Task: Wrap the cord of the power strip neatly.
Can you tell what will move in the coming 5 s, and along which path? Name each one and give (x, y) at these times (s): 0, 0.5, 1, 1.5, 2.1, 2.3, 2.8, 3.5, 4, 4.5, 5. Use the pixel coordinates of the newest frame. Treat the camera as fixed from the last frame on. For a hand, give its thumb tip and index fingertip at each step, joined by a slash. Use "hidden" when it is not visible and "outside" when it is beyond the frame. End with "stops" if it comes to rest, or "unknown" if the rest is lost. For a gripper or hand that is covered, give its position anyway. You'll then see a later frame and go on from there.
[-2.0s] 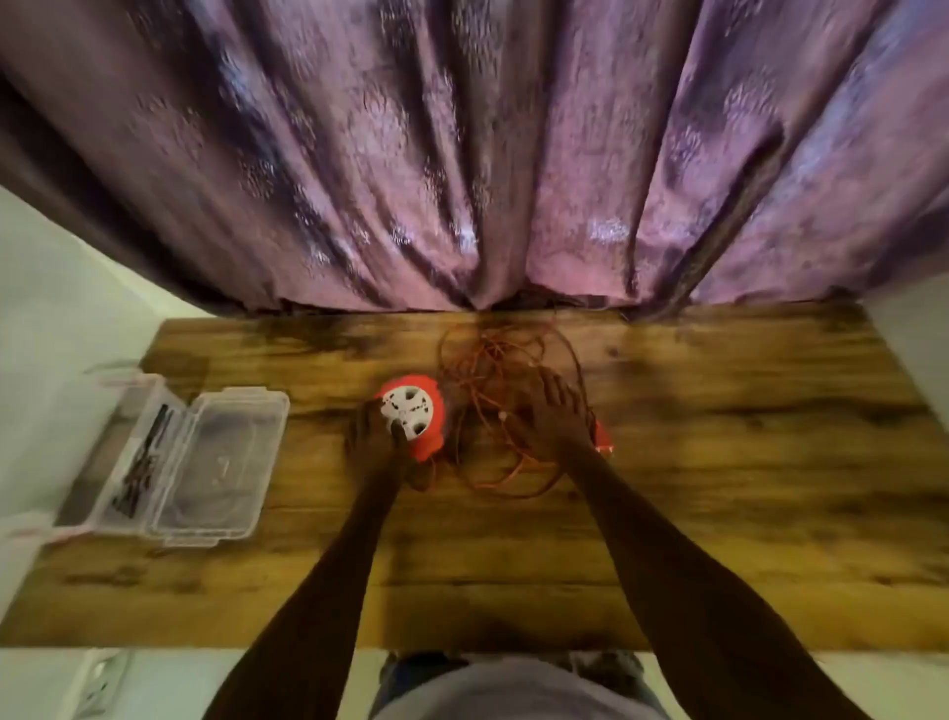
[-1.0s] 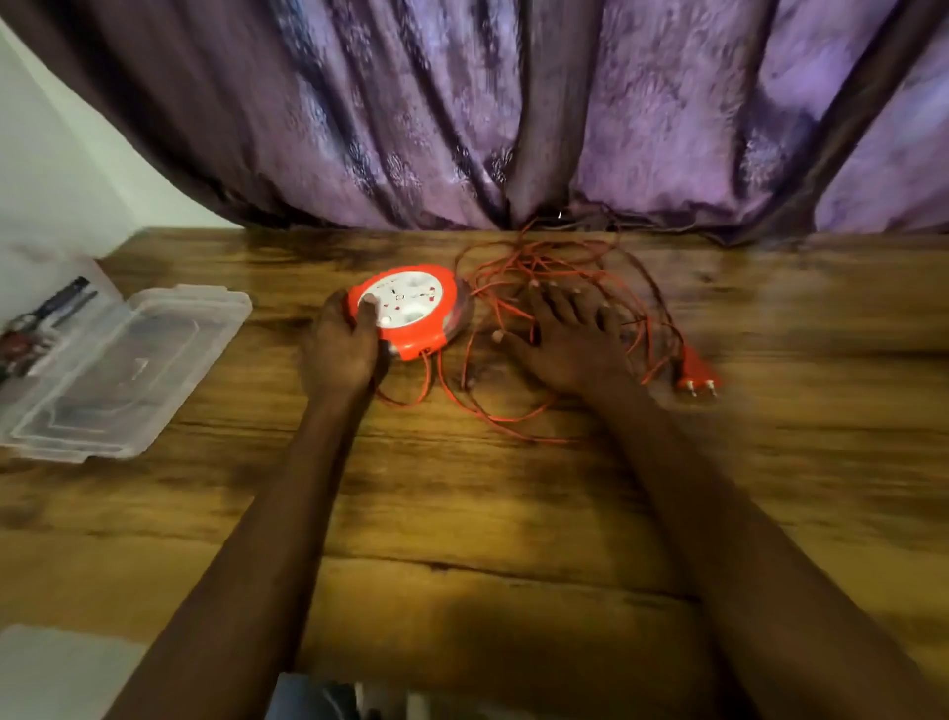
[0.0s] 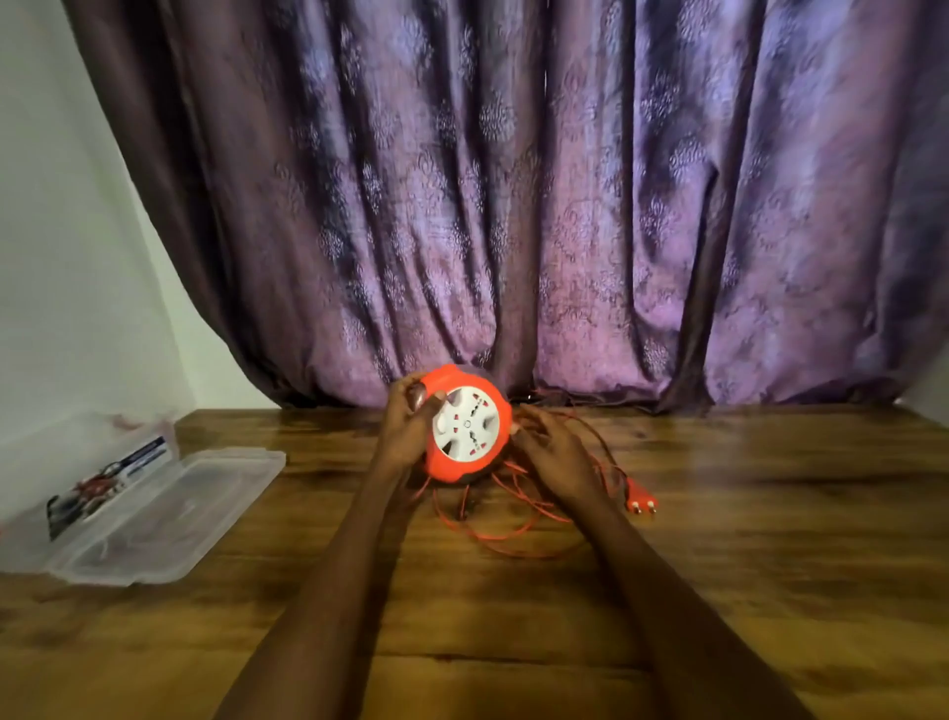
orange and white power strip reel with cord: (464, 423) (518, 400) (491, 416) (502, 394) (461, 389) (470, 402) (487, 381) (477, 419) (502, 387) (475, 415) (499, 385)
left hand: (442, 399)/(430, 381) (481, 410)/(481, 415) (459, 403)/(468, 405) (481, 413)/(466, 406) (432, 393)/(435, 394) (438, 396)/(443, 399) (473, 395)/(456, 396) (444, 398)/(451, 399) (483, 405)/(469, 397) (443, 396)/(451, 396) (479, 403)/(467, 396)
right hand: (510, 431)/(516, 410) (545, 389)/(554, 372) (518, 443)/(489, 421) (495, 410)/(507, 366) (499, 410)/(479, 398) (494, 414)/(464, 412) (479, 356)/(499, 390) (502, 428)/(467, 429) (488, 364)/(512, 391) (503, 429)/(471, 429) (484, 377)/(519, 377)

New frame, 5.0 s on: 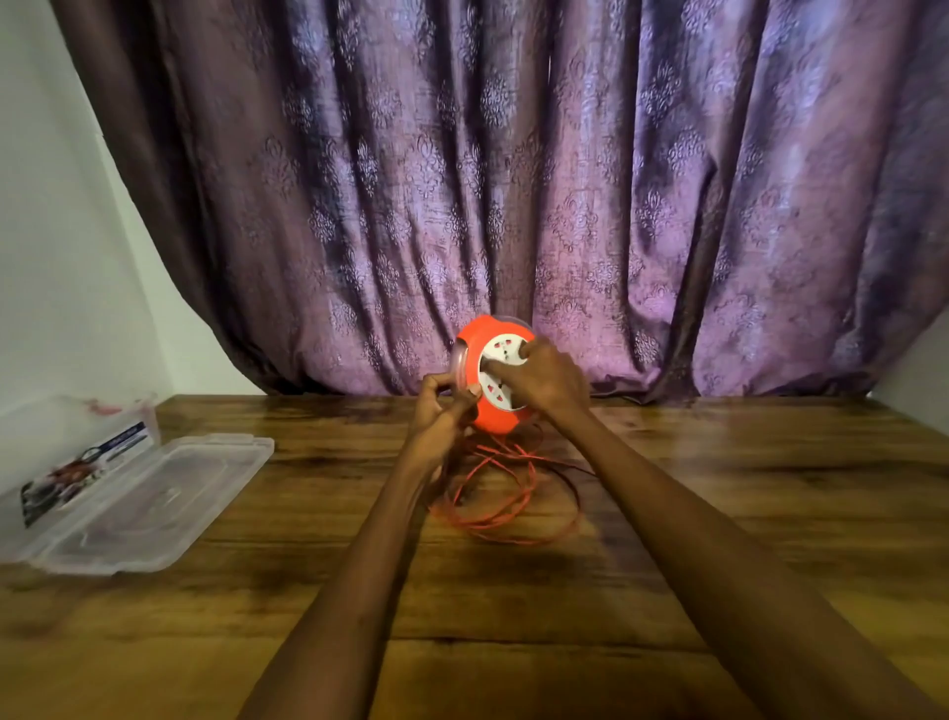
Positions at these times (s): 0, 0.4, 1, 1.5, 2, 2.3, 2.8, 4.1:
orange and white power strip reel with cord: (498, 373) (480, 376) (489, 383) (477, 381) (478, 409) (491, 381) (474, 384) (491, 392)
left hand: (477, 390)/(464, 383) (445, 379)/(443, 381) (459, 386)/(456, 388) (442, 382)/(442, 389) (445, 386)/(455, 390) (466, 391)/(455, 389) (440, 382)/(440, 380) (453, 391)/(449, 393)
right hand: (483, 364)/(516, 365) (510, 371)/(510, 359) (495, 411)/(482, 363) (493, 375)/(508, 380) (498, 417)/(470, 422) (480, 393)/(500, 349) (504, 388)/(487, 378) (511, 379)/(516, 380)

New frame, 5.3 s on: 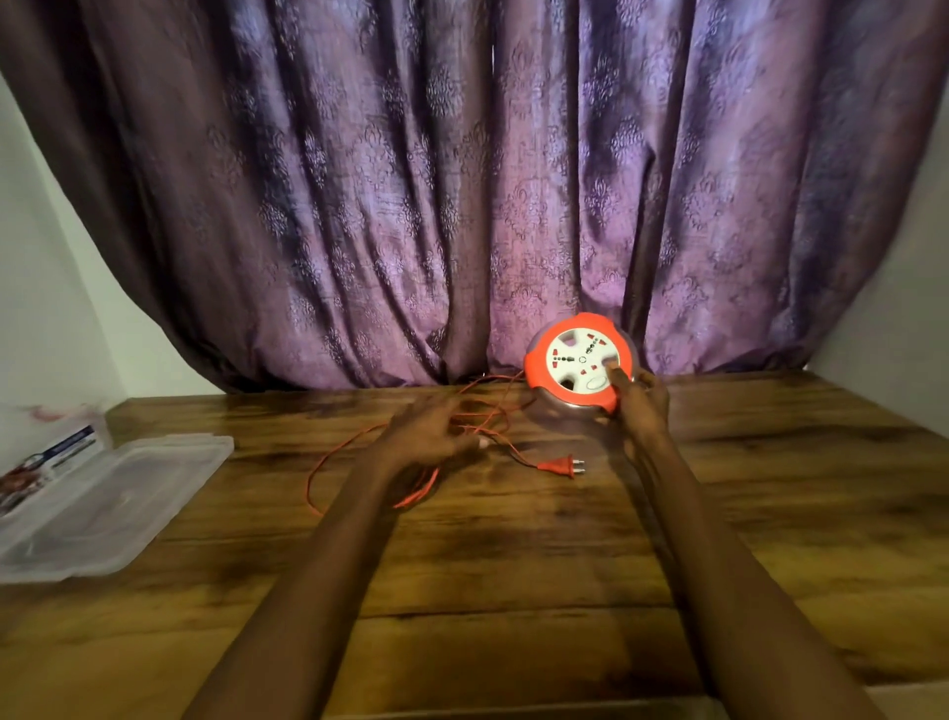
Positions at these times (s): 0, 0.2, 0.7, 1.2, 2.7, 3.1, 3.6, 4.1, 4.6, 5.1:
orange and white power strip reel with cord: (580, 362) (570, 374) (484, 377) (524, 370) (515, 371) (496, 372) (458, 370) (445, 418) (458, 397) (455, 388)
left hand: (488, 440)/(474, 398) (497, 448)/(490, 425) (348, 441)/(351, 431) (302, 409)/(304, 425) (284, 469)/(305, 441) (384, 409)/(384, 422) (431, 395)/(432, 386) (417, 400)/(423, 399) (430, 404)/(432, 393) (421, 397)/(422, 391)
right hand: (603, 363)/(616, 371) (591, 376)/(603, 386) (506, 373)/(520, 378) (546, 370)/(559, 375) (538, 372)/(551, 379) (521, 373)/(537, 376) (486, 376)/(505, 359) (483, 440)/(440, 420) (456, 421)/(456, 375) (477, 373)/(495, 376)

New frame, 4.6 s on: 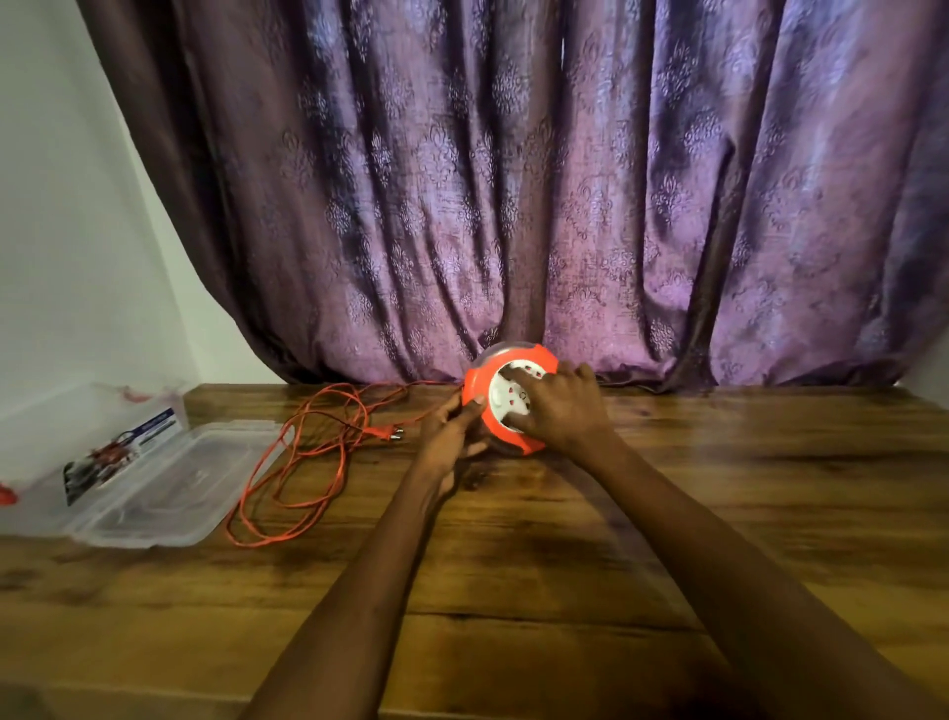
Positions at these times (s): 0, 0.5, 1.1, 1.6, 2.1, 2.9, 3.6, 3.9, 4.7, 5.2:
orange and white power strip reel with cord: (513, 398) (510, 388) (548, 385) (532, 382) (539, 389) (537, 392) (536, 390) (534, 390) (549, 377) (523, 375)
left hand: (485, 403)/(487, 392) (476, 396)/(477, 389) (410, 388)/(415, 393) (446, 433)/(448, 415) (361, 385)/(362, 390) (423, 467)/(423, 455) (365, 415)/(364, 424) (423, 413)/(404, 408) (359, 364)/(370, 382) (382, 326)/(398, 338)
right hand: (510, 422)/(511, 375) (533, 374)/(551, 377) (574, 374)/(574, 371) (557, 371)/(558, 368) (566, 377)/(567, 373) (562, 380)/(570, 377) (562, 381)/(565, 378) (559, 381)/(563, 379) (574, 371)/(583, 364) (548, 368)/(567, 347)

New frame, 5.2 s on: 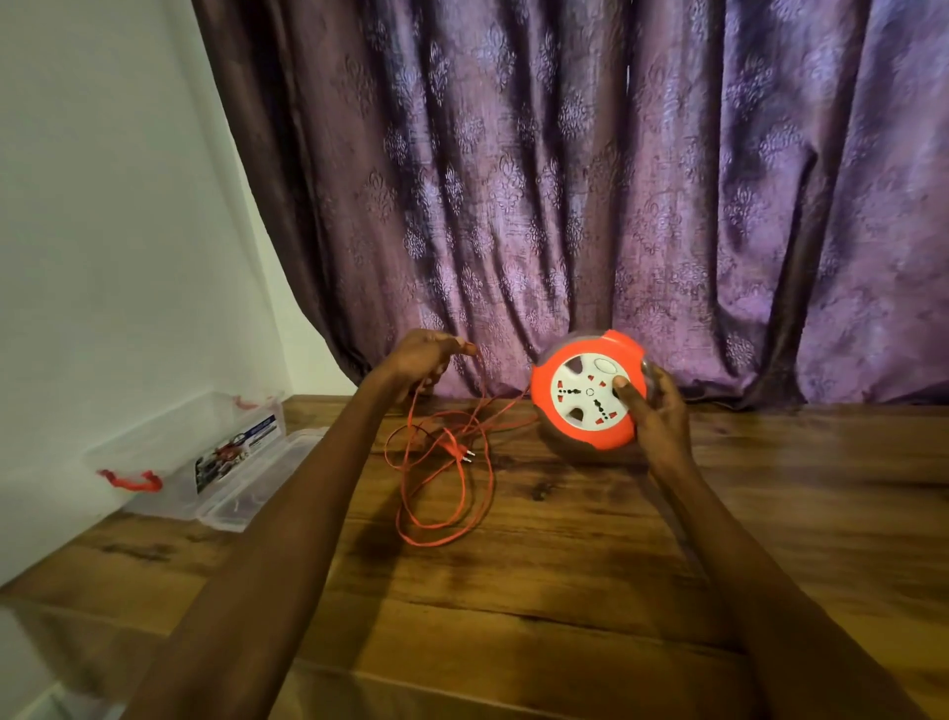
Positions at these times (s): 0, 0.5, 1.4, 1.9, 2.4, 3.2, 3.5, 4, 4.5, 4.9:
orange and white power strip reel with cord: (590, 390) (600, 400) (602, 406) (598, 408) (598, 407) (528, 412) (507, 417) (498, 424) (489, 425) (455, 393)
left hand: (456, 343)/(470, 354) (376, 412)/(368, 417) (386, 436)/(383, 420) (435, 460)/(417, 462) (424, 389)/(426, 399) (456, 369)/(470, 364) (478, 382)/(496, 367) (476, 386)/(476, 374) (472, 416)/(468, 385) (421, 390)/(408, 379)
right hand: (616, 383)/(635, 363) (626, 390)/(639, 374) (627, 395)/(639, 383) (622, 397)/(633, 385) (621, 394)/(633, 384) (533, 414)/(542, 377) (507, 417)/(514, 380) (487, 426)/(502, 395) (505, 415)/(518, 387) (555, 431)/(553, 426)

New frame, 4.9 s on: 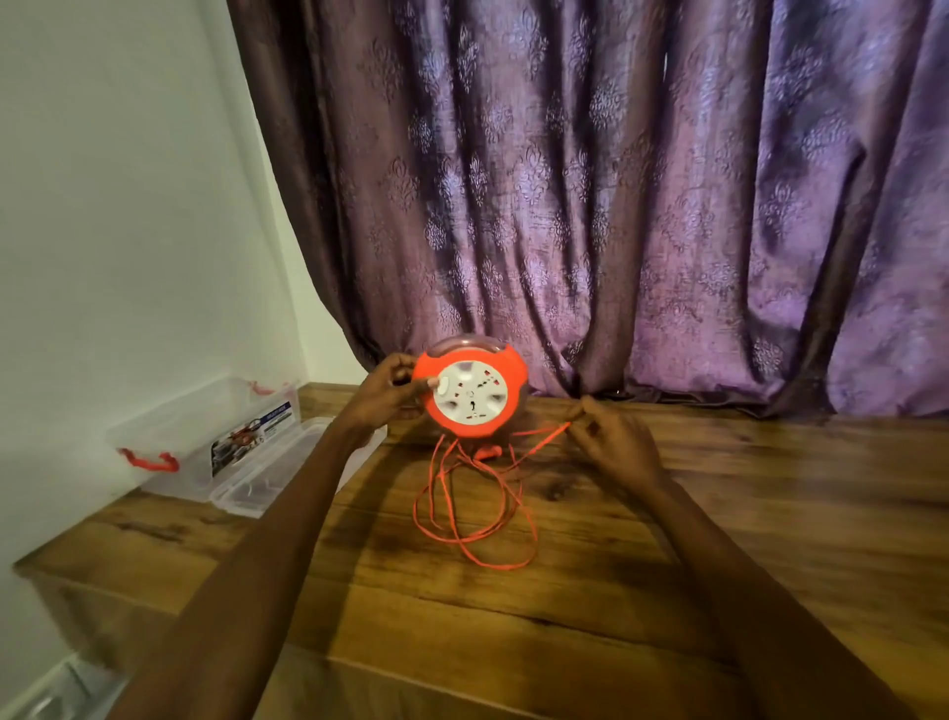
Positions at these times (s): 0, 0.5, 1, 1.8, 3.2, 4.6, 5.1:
orange and white power strip reel with cord: (472, 387) (508, 381) (547, 417) (573, 434) (516, 450) (483, 440) (463, 393)
left hand: (437, 383)/(425, 371) (482, 387)/(459, 371) (502, 446)/(490, 403) (450, 439)/(453, 444) (498, 366)/(506, 388) (459, 406)/(456, 409) (421, 373)/(429, 382)
right hand: (572, 430)/(570, 425) (566, 354)/(541, 382) (574, 403)/(567, 401) (605, 415)/(587, 415) (546, 434)/(533, 423) (491, 414)/(498, 419) (584, 449)/(586, 451)

